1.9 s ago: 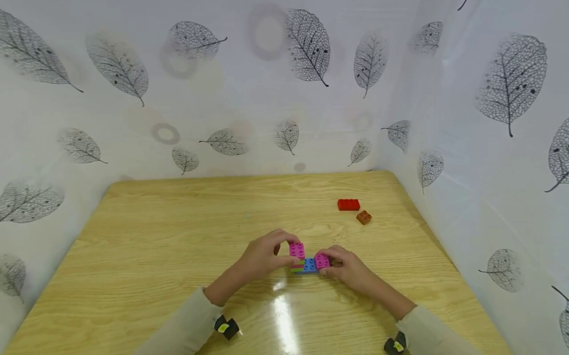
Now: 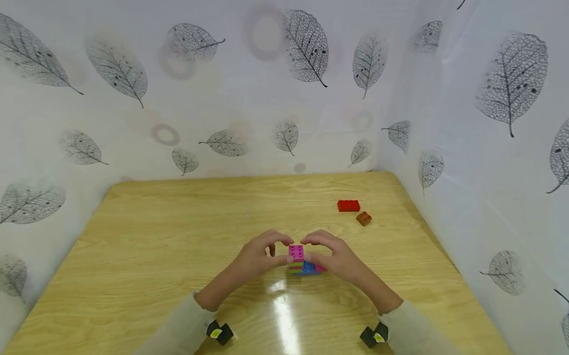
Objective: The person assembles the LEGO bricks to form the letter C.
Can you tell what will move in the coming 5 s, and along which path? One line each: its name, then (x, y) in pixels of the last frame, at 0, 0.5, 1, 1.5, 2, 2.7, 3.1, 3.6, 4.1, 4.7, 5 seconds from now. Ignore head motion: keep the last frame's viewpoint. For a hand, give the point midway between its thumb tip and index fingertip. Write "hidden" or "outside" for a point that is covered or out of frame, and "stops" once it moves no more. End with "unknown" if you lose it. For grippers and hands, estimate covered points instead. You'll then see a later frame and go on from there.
right hand: (303, 250) (299, 253) (299, 253) (300, 255) (299, 254) (307, 246) (335, 220) (354, 202) (349, 204) stops

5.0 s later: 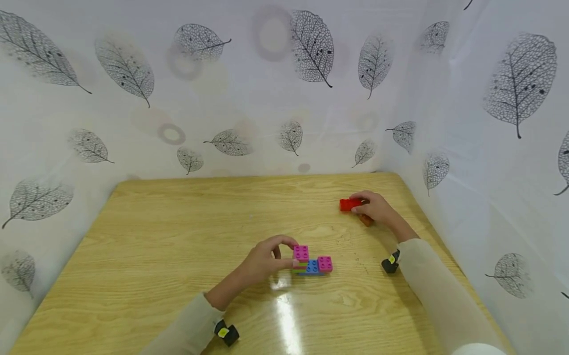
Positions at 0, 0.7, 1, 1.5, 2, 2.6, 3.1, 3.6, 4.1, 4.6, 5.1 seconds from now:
long red LEGO brick: (350, 204) (339, 217) (335, 224) (327, 235) (320, 247) stops
right hand: (351, 204) (339, 218) (335, 225) (329, 238) (321, 252) (317, 254) (316, 255) (315, 255) (316, 256) (322, 252) (337, 239)

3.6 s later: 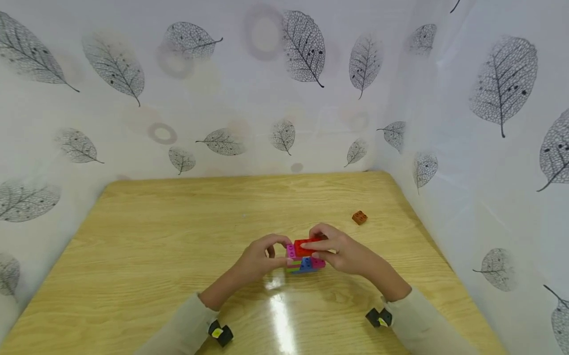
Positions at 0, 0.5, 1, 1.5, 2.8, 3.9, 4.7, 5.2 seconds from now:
brown square LEGO brick: (359, 218) (359, 218) (359, 218) (359, 218) (360, 218) (356, 216) (343, 222) (331, 239)
right hand: (307, 254) (309, 255) (314, 251) (329, 238) (365, 216) (357, 219) (342, 224) (332, 243)

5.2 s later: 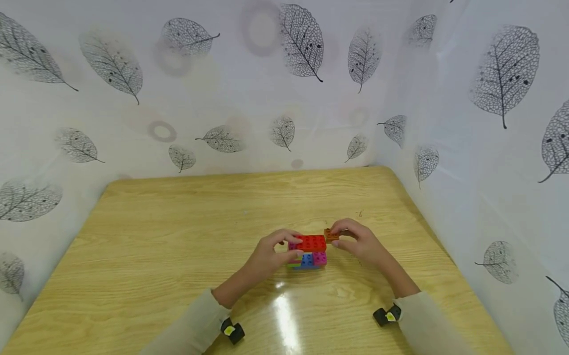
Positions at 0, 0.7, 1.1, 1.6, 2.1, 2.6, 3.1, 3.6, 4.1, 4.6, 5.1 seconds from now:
pink square LEGO brick: (293, 247) (293, 247) (293, 247) (293, 247) (293, 247) (293, 247) (293, 247) (293, 247) (291, 250) (288, 246) (281, 235)
blue, green and pink LEGO assembly: (307, 261) (307, 261) (307, 261) (307, 261) (307, 261) (307, 261) (307, 261) (307, 261) (307, 261) (302, 260) (294, 256)
long red LEGO brick: (311, 243) (311, 243) (311, 243) (311, 243) (311, 243) (311, 243) (311, 243) (311, 243) (309, 243) (304, 237) (295, 225)
brown square LEGO brick: (331, 235) (330, 248) (327, 249) (326, 249) (327, 248) (326, 248) (327, 247) (327, 247) (326, 248) (319, 244) (309, 234)
left hand: (302, 250) (302, 250) (301, 250) (302, 251) (303, 251) (302, 253) (304, 251) (302, 247) (294, 253) (288, 249) (280, 236)
right hand: (332, 239) (330, 254) (326, 256) (326, 254) (327, 254) (327, 253) (327, 253) (327, 250) (327, 250) (322, 245) (311, 234)

